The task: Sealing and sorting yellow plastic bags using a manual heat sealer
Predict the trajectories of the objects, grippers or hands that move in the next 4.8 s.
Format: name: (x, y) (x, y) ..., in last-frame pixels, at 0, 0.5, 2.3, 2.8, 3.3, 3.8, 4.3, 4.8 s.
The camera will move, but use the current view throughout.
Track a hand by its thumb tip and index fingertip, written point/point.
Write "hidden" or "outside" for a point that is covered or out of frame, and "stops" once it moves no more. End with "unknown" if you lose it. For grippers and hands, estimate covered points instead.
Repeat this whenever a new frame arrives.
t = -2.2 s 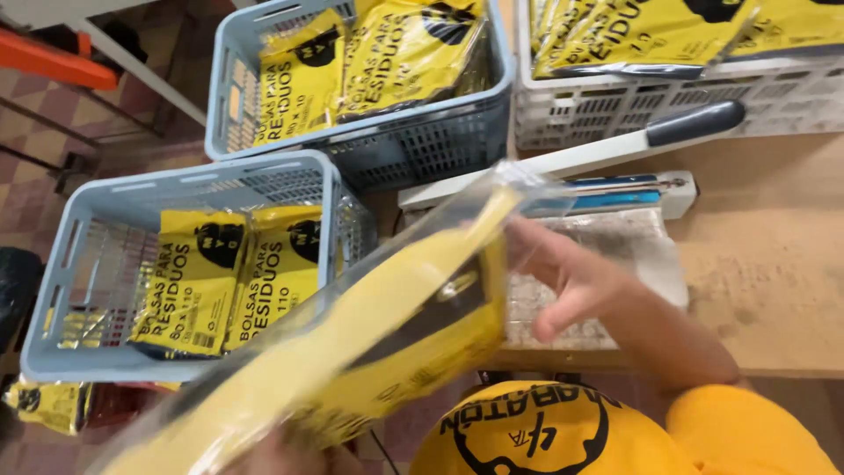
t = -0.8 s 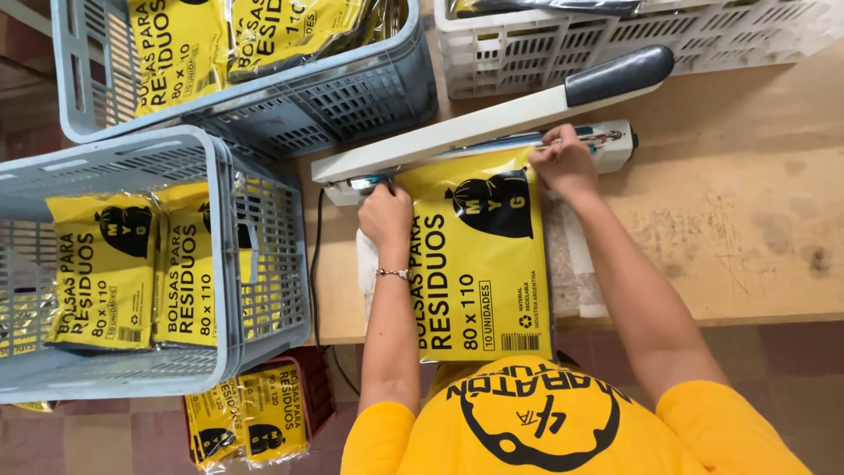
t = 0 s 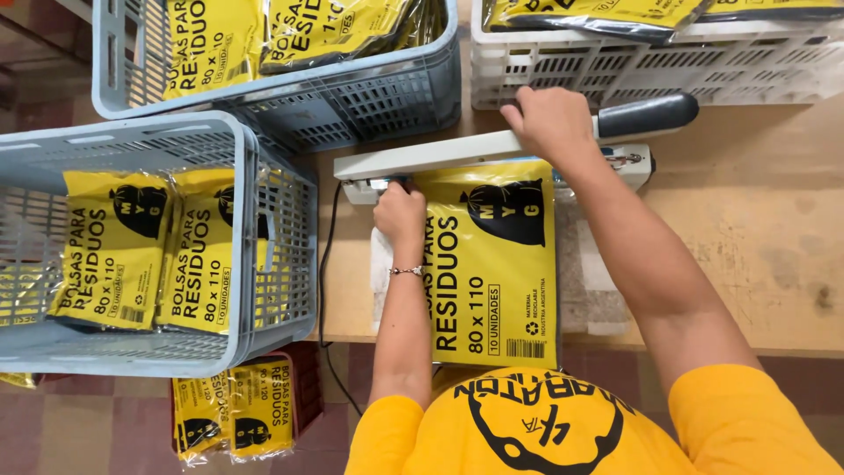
yellow pack of garbage bags: (485, 264) (484, 271) (480, 257) (464, 263) (281, 50) (243, 21) stops
yellow pack of garbage bags: (207, 251) (207, 251) outside (209, 236) (351, 260) (452, 278) (487, 271) (488, 264)
white heat sealer lever with black grip: (517, 142) (498, 160) (500, 141) (519, 135) stops
left hand: (406, 196)/(403, 200) (408, 188)/(404, 195) outside unknown
right hand: (503, 104)/(530, 118) (511, 130)/(527, 136) (526, 123)/(523, 115) (484, 275)/(510, 269) (332, 32)/outside (528, 225)/(521, 221) (557, 176)/(556, 175) (539, 162)/(556, 165)

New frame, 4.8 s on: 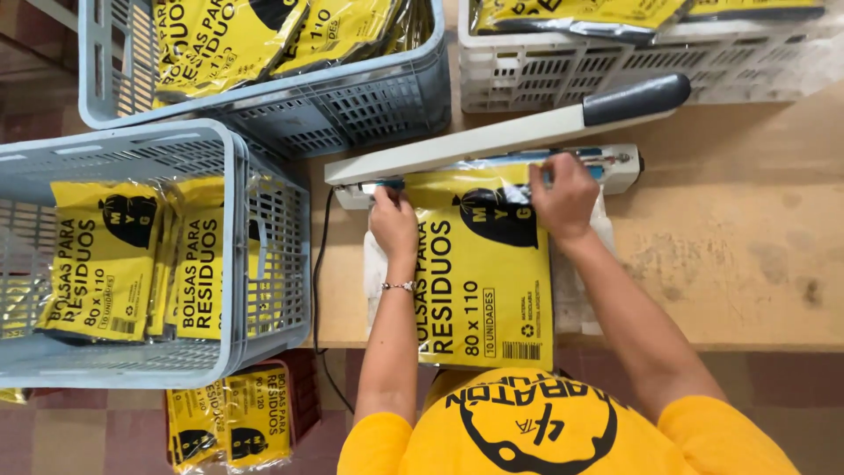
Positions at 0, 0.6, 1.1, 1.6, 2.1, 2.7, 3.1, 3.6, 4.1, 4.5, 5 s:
yellow pack of garbage bags: (480, 267) (483, 272) (473, 265) (473, 265) (473, 265) (473, 265) (474, 263) (387, 126) (296, 7) stops
yellow pack of garbage bags: (214, 261) (214, 261) (214, 261) (215, 255) (212, 254) (218, 253) (215, 255) (17, 221) (325, 264) (481, 276) (482, 266)
white heat sealer lever with black grip: (509, 133) (481, 161) (478, 154) (470, 149) (470, 148) (466, 141) (522, 145) stops
left hand: (401, 195)/(395, 196) (401, 190)/(396, 198) (163, 207)/(164, 231) (207, 248)/(178, 252) (203, 241)/(171, 236) (191, 244)/(180, 242) (207, 237)/(196, 232) outside (238, 317)/(207, 338) (411, 222)/(410, 233) (403, 202)/(399, 207)
right hand: (528, 163)/(544, 166) (498, 129)/(508, 141) (501, 130)/(511, 145) (492, 127)/(502, 134) (492, 124)/(504, 134) (496, 120)/(502, 116) (493, 269)/(534, 256) (433, 125)/(453, 98) (429, 248)/(406, 201) (535, 219)/(526, 222) (544, 180)/(553, 171)

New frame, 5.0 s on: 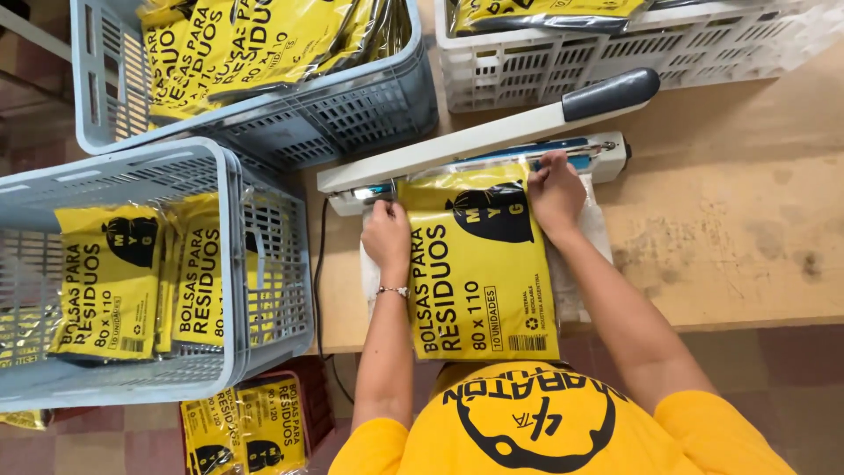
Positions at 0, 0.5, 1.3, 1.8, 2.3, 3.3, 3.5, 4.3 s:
yellow pack of garbage bags: (480, 264) (479, 264) (472, 258) (472, 258) (472, 258) (445, 268) (495, 197) outside
yellow pack of garbage bags: (208, 270) (208, 270) (208, 270) (217, 272) (214, 264) (27, 258) (169, 260) (481, 264)
white heat sealer lever with black grip: (491, 135) (485, 134) (472, 149) (470, 150) (472, 145) (496, 124) stops
left hand: (397, 206)/(394, 212) (394, 200)/(395, 210) (144, 214)/(162, 231) (210, 259)/(183, 267) (195, 259)/(188, 265) outside unknown
right hand: (534, 175)/(543, 165) (474, 98)/(490, 102) (493, 123)/(504, 123) (491, 123)/(502, 124) (493, 117)/(503, 118) (492, 284)/(497, 281) (555, 209)/(576, 199) (523, 207)/(520, 200)

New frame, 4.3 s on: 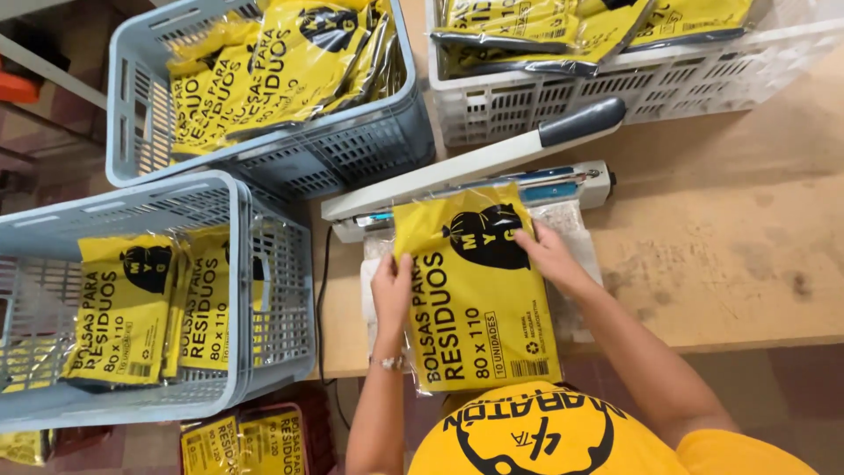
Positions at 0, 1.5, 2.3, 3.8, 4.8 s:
white heat sealer lever with black grip: (477, 162) (477, 162) (477, 162) (478, 184) (477, 182)
left hand: (409, 256)/(409, 253) (411, 237)/(398, 236) (397, 230)/(396, 231) (218, 255)/(213, 270) (209, 289)/(205, 295)
right hand: (513, 235)/(511, 229) (522, 207)/(528, 200) (517, 191)/(519, 189) (489, 154)/(506, 169) (488, 147)/(502, 158)

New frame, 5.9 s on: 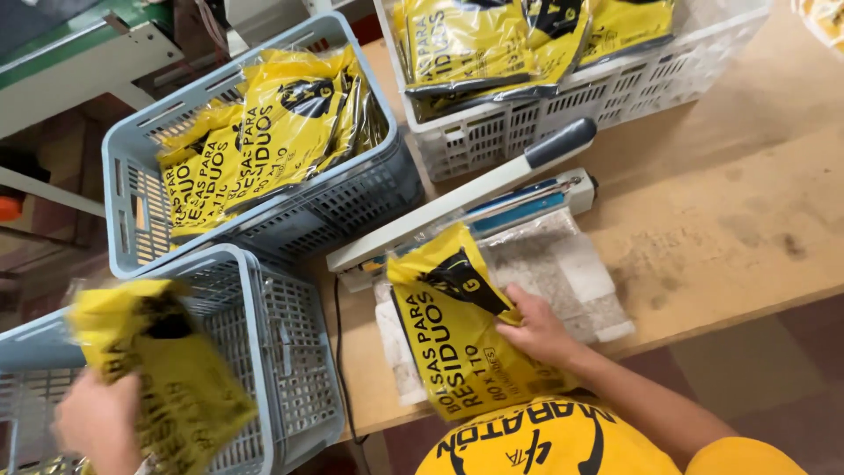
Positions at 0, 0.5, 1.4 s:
yellow pack of garbage bags: (468, 330) outside (500, 85)
yellow pack of garbage bags: (165, 376) (192, 349) (499, 323)
left hand: (133, 376)/(107, 372) (111, 445)/outside (410, 264)/(419, 290)
right hand: (494, 325)/(490, 315) (601, 120)/(612, 29) (535, 230)/(527, 227)

